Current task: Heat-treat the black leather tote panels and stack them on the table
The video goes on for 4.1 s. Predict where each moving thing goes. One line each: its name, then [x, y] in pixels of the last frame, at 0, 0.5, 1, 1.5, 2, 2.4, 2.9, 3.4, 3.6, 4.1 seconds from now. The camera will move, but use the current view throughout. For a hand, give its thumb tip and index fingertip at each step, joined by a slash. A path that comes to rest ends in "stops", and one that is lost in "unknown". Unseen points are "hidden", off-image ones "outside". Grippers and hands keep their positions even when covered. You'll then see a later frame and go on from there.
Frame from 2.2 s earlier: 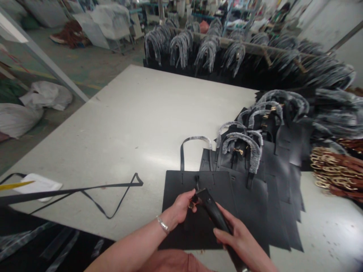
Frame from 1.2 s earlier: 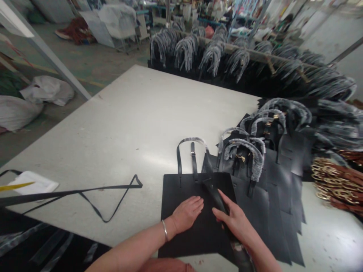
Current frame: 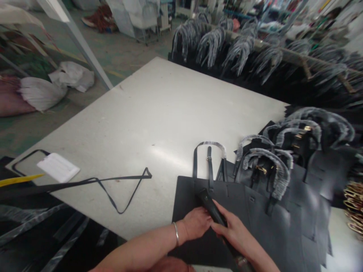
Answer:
black handheld tool with hose: [214, 212] [209, 209] [185, 189] [202, 211] [237, 220] [266, 253] [272, 223] [301, 255] [296, 256] [313, 268]
black leather tote panel with buckle strap: [201, 219] [201, 219] [201, 219] [201, 219] [197, 205] [181, 172] stops
left hand: [212, 225]/[217, 223] [212, 225]/[218, 222] [210, 216]/[218, 209] [212, 227]/[218, 217] [200, 199]/[207, 188] [209, 181]/[210, 174] [233, 223]/[243, 214] [228, 225]/[240, 217] [222, 229]/[237, 223] [223, 232]/[233, 228]
right hand: [214, 223]/[209, 200] [209, 220]/[202, 196] [183, 198]/[184, 177] [200, 219]/[198, 198] [237, 240]/[236, 209] [266, 262]/[266, 241] [267, 217]/[264, 206] [301, 254]/[297, 240] [290, 249]/[285, 236] [310, 263]/[304, 247]

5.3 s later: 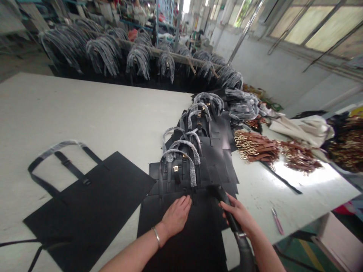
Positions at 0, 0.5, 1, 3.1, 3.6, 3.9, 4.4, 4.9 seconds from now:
black handheld tool with hose: [227, 206] [220, 219] [211, 222] [161, 209] [159, 202] [162, 224] [175, 212] [168, 223]
left hand: [186, 212]/[193, 202] [191, 199]/[195, 199] [195, 191]/[197, 193] [188, 236]/[194, 232] unknown
right hand: [220, 200]/[220, 192] [217, 226]/[218, 207] [207, 231]/[207, 212] [159, 220]/[161, 198] [154, 210]/[161, 190] [161, 235]/[158, 213] [172, 221]/[176, 200] [167, 236]/[167, 210]

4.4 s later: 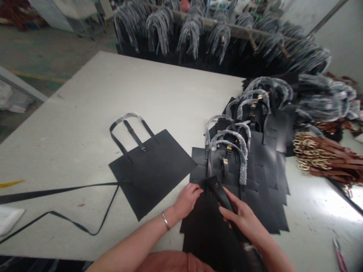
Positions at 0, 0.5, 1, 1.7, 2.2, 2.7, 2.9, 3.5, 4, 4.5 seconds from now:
black handheld tool with hose: [222, 198] [213, 205] [208, 207] [213, 211] [224, 209] [234, 206] [235, 209] [243, 212] [244, 220] [248, 217]
left hand: [199, 195]/[205, 192] [197, 188]/[193, 189] [191, 177]/[194, 177] [220, 161]/[222, 156] [227, 168]/[227, 167] [214, 188]/[214, 185] [216, 191]/[217, 188] [217, 193]/[220, 192] [226, 201]/[225, 198] [220, 198]/[220, 194]
right hand: [221, 206]/[220, 187] [214, 216]/[212, 193] [210, 218]/[206, 195] [214, 226]/[212, 198] unknown

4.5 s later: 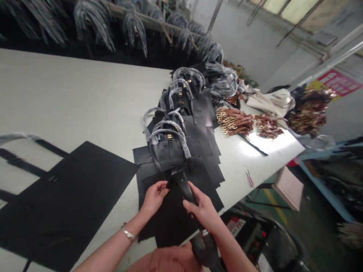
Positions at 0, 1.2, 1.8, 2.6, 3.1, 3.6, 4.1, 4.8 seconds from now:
black handheld tool with hose: [186, 191] [208, 194] [181, 180] [180, 176] [197, 181] [211, 184] [193, 196] [186, 182]
black leather tote panel with gold clasp: [173, 212] [148, 208] [147, 217] [148, 217] [123, 230] [164, 217] [162, 211] [162, 211]
left hand: [167, 187]/[169, 183] [135, 168]/[136, 169] [132, 193]/[131, 194] [134, 195]/[136, 196] [122, 184]/[114, 191] [169, 168]/[168, 170] [160, 199]/[166, 188] [162, 201]/[167, 189]
right hand: [187, 200]/[189, 181] [206, 202]/[208, 188] [174, 182]/[177, 171] [174, 178]/[178, 169] [191, 188]/[197, 174] [205, 192]/[210, 177] [188, 198]/[189, 187] [182, 188]/[187, 174]

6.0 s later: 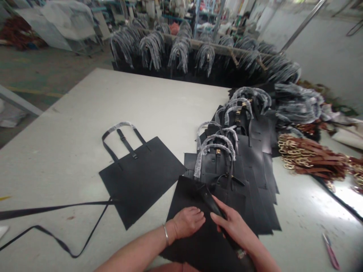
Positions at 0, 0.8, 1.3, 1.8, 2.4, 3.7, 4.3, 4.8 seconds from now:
black handheld tool with hose: [214, 207] [208, 191] [239, 217] [237, 203] [241, 210] [267, 199] [248, 199] [248, 202]
black leather tote panel with gold clasp: [205, 223] [205, 223] [205, 223] [206, 221] [202, 217] [148, 176] stops
left hand: [202, 223]/[204, 221] [201, 225]/[204, 222] [219, 173]/[218, 176] [221, 181]/[218, 175] [187, 183]/[184, 177] [214, 204]/[222, 195] stops
right hand: [211, 212]/[210, 196] [207, 200]/[208, 183] [236, 225]/[239, 208] [236, 211]/[236, 194] [239, 218]/[241, 205] [265, 189]/[265, 186] [246, 193]/[244, 188] unknown

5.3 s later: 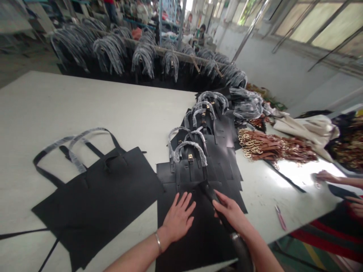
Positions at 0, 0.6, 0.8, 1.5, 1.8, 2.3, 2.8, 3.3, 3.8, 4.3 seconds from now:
black handheld tool with hose: [215, 200] [204, 211] [197, 203] [182, 207] [179, 199] [185, 203] [191, 207] outside outside outside
left hand: [193, 217]/[197, 203] [205, 234]/[207, 217] [208, 235]/[208, 219] [207, 233]/[209, 225] [205, 233]/[209, 222] [201, 225]/[211, 217] unknown
right hand: [212, 199]/[210, 189] [203, 215]/[201, 202] [195, 204]/[193, 195] [182, 210]/[179, 199] [177, 202]/[176, 190] unknown

